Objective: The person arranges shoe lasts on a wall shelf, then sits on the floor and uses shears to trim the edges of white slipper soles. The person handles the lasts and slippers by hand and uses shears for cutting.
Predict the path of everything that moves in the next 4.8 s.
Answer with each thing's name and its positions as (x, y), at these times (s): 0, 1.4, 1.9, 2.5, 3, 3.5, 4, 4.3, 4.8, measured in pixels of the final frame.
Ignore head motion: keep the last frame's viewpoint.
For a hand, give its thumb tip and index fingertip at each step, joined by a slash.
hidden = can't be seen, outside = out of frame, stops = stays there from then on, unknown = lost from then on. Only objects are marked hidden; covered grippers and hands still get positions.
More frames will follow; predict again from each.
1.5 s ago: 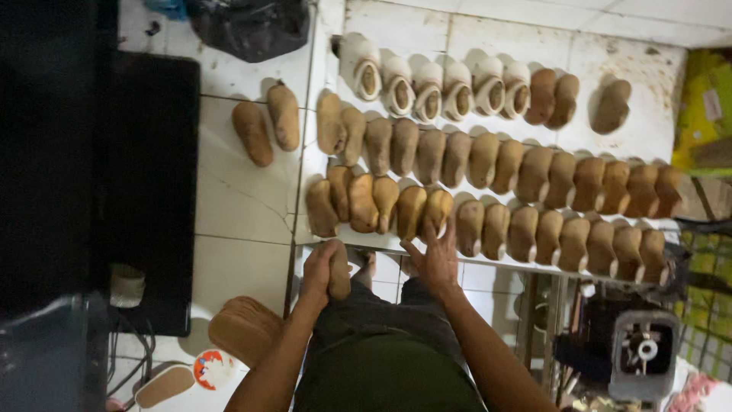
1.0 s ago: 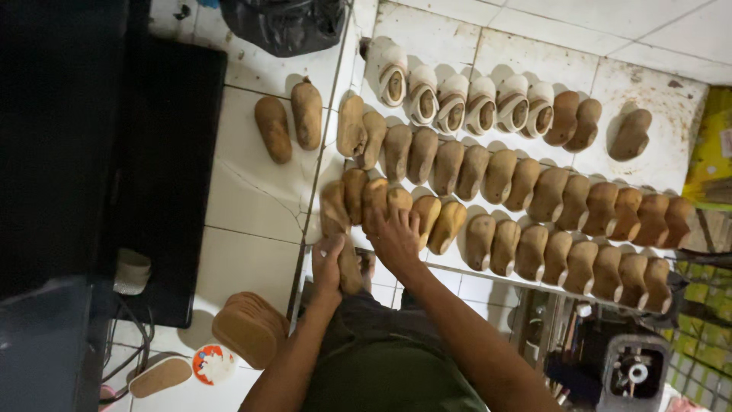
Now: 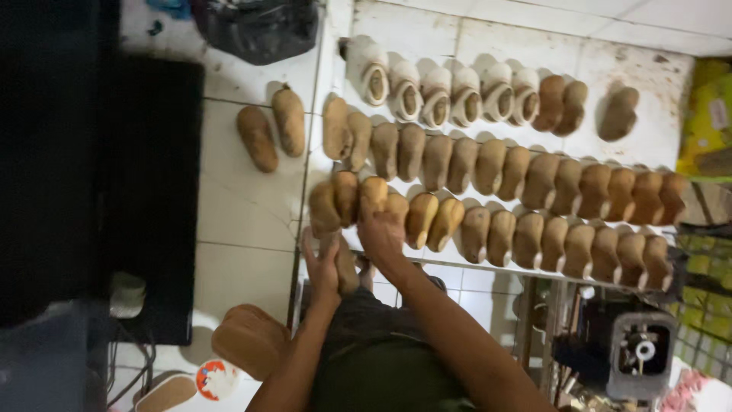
gray-brown wooden shoe last: (344, 265) (369, 253) (340, 262) (361, 250) (347, 180) stops
tan wooden shoe last: (619, 113) (619, 113) (619, 113) (619, 113) (619, 113) (619, 113) (619, 113) (622, 133) (418, 164)
left hand: (336, 240)/(309, 224) (364, 236)/(353, 219) (316, 226)/(342, 224) (331, 227)/(349, 225) (344, 221)/(363, 213) (351, 216)/(373, 222) (349, 231)/(352, 224) (365, 230)/(369, 231) (398, 229)/(382, 218)
right hand: (357, 215)/(361, 190) (404, 238)/(407, 212) (345, 223)/(334, 196) (351, 274)/(361, 226) (325, 193)/(362, 150) (451, 171)/(467, 153) (618, 103)/(646, 112) (638, 124)/(617, 144) (437, 166)/(430, 151)

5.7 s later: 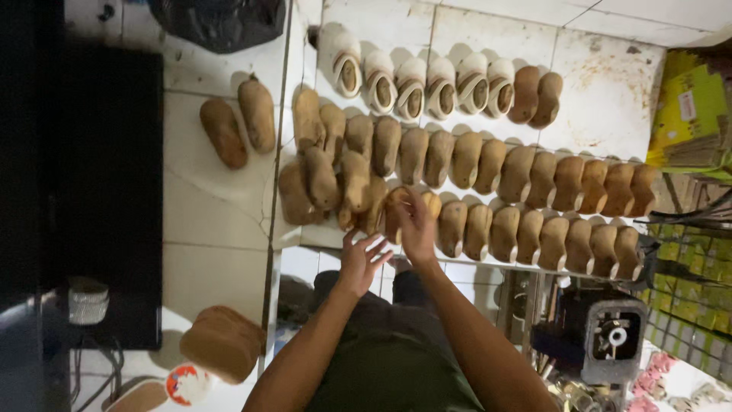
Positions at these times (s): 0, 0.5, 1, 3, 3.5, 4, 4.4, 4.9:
reddish wooden shoe last: (524, 95) (524, 95) (535, 105) (383, 189) stops
yellowish-brown wooden shoe last: (548, 100) (548, 100) (553, 100) (552, 153) (410, 193) stops
left hand: (368, 232)/(359, 220) (382, 233)/(383, 229) (386, 232)/(384, 229) (415, 244)/(416, 244) (420, 239)/(422, 235) (418, 243)/(422, 242) (422, 245)/(423, 241) (421, 256)/(419, 259)
right hand: (396, 199)/(404, 181) (540, 112)/(572, 97) (536, 116)/(527, 122) (538, 166)/(545, 165) (400, 216)/(415, 184) (449, 242)/(468, 226) (451, 235)/(456, 226) (468, 247)/(483, 230)

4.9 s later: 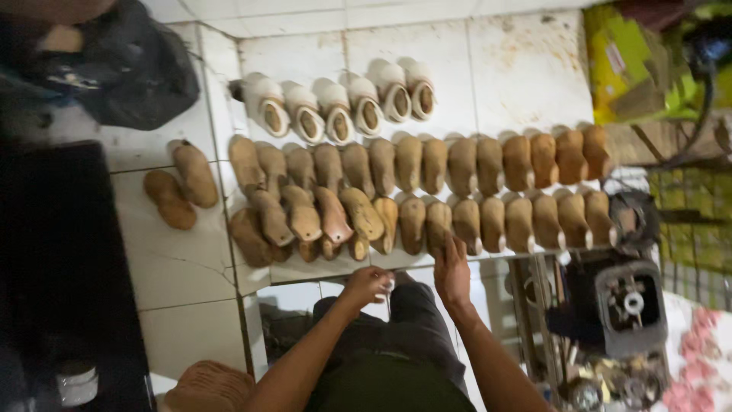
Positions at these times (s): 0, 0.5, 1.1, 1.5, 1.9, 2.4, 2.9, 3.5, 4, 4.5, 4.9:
small white strapped shoe: (392, 92) (392, 92) (399, 90) (368, 260) (340, 322) (336, 324) (337, 323) (310, 309) (342, 264) (372, 275) (419, 282)
light brown wooden shoe last: (400, 103) (400, 103) (411, 98) (392, 230) (348, 306) (350, 322) (430, 283) (389, 206) stops
left hand: (392, 269)/(394, 272) (350, 148)/(353, 147) (339, 216)/(344, 210) (366, 215)/(404, 222) (345, 285)/(353, 282) (338, 306)/(342, 297) (330, 284)/(347, 284) (270, 262)/(311, 264) (305, 209)/(348, 221) (347, 210)/(384, 232) (429, 208)/(446, 240)
right hand: (437, 249)/(448, 229) (448, 225)/(455, 213) (405, 95)/(408, 104) (412, 225)/(400, 211) (363, 312)/(361, 299) (354, 330)/(367, 339) (474, 313)/(437, 258) (383, 222)/(392, 194) (389, 290)/(385, 272) (396, 239)/(405, 213) (437, 256)/(426, 230)

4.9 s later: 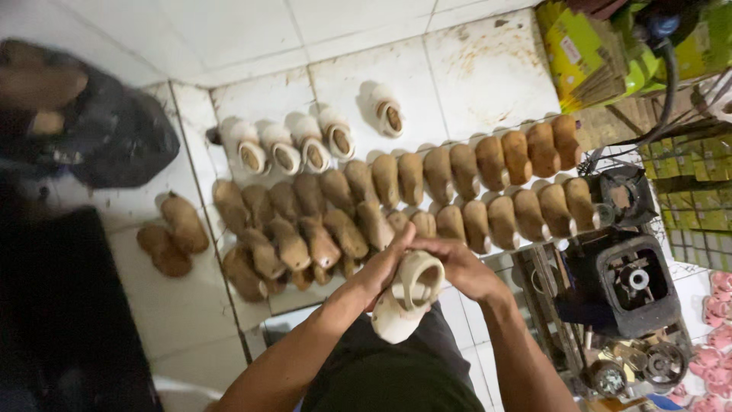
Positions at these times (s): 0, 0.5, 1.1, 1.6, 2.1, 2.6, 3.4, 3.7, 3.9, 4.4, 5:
small white strapped shoe: (407, 296) (467, 256) hidden hidden hidden hidden hidden hidden hidden hidden hidden
small white shoe with brown strap: (385, 110) (379, 110) (362, 139) (378, 319) (363, 349) (352, 348) (359, 338) (357, 331) (349, 330) (354, 303) (383, 306)
orange-brown wooden shoe last: (392, 119) (381, 117) (362, 113) (373, 224) (384, 334) (366, 334) (430, 344) (428, 263) (405, 217) stops
left hand: (405, 224)/(429, 251) (414, 111)/(392, 90) (367, 132)/(382, 116) (375, 259)/(379, 258) (356, 293)/(367, 302) (344, 295)/(363, 301) (356, 294)/(367, 296) (340, 304)/(346, 288) (331, 312)/(343, 303) (327, 284)/(345, 266) (381, 283)/(382, 279)
right hand: (422, 268)/(408, 244) (497, 267)/(494, 250) outside (422, 319)/(432, 301) (371, 368)/(379, 360) (371, 379)/(375, 367) (462, 344)/(449, 317) (447, 262)/(427, 238) (405, 235)/(405, 205) (416, 265)/(408, 241) (397, 298)/(416, 244)

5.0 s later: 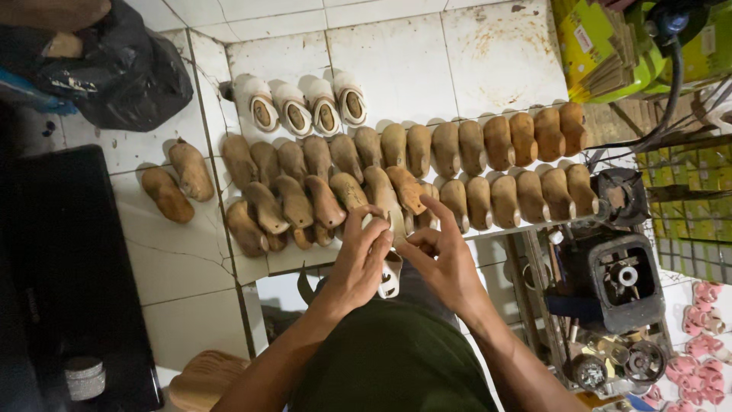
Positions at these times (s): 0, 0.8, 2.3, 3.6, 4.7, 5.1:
small white shoe with brown strap: (387, 257) (401, 252) hidden hidden hidden hidden
small white strapped shoe: (323, 108) (323, 108) (394, 209) (456, 332) (399, 313) (359, 304)
pale tan wooden shoe last: (327, 119) (327, 119) hidden (447, 309) (524, 298) (447, 197)
left hand: (387, 233)/(388, 231) (355, 156)/(356, 158) (401, 187)/(429, 172) (431, 291)/(443, 285) (399, 278)/(406, 275) (324, 264)/(359, 265)
right hand: (402, 248)/(424, 199) (426, 248)/(419, 230) (647, 397)/(646, 375) (480, 333)/(478, 316) (591, 313)/(544, 274) (449, 207)/(449, 178)

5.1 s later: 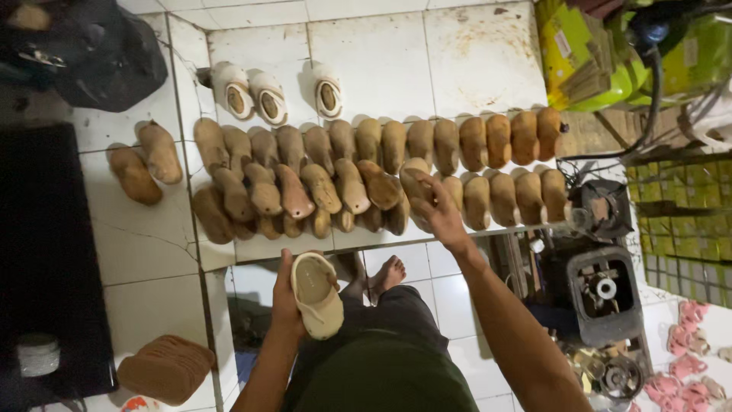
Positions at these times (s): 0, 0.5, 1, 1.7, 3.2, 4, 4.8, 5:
small white strapped shoe: (317, 295) (339, 252) (380, 233) (411, 256) hidden hidden hidden hidden
pale tan wooden shoe last: (419, 195) (405, 184) stops
small white shoe with brown strap: (326, 89) (326, 89) (326, 89) (326, 89) (382, 259) (378, 291) (378, 281) (369, 278)
brown wooden shoe last: (327, 97) (327, 97) (327, 97) (327, 97) (395, 243) (403, 286) (481, 225) (450, 188)
left hand: (284, 252)/(320, 256) (296, 211)/(341, 217) (345, 177)/(383, 196) (390, 146)/(381, 149) (396, 216)/(402, 229) (390, 264)/(391, 257) (375, 248)/(377, 246) (356, 255)/(365, 248)
right hand: (416, 203)/(418, 174) (403, 208)/(406, 193) (423, 227)/(426, 216) (436, 242)/(427, 224) (495, 306)/(498, 292) (403, 307)/(408, 290) (514, 227)/(481, 192) (448, 201)/(452, 166)

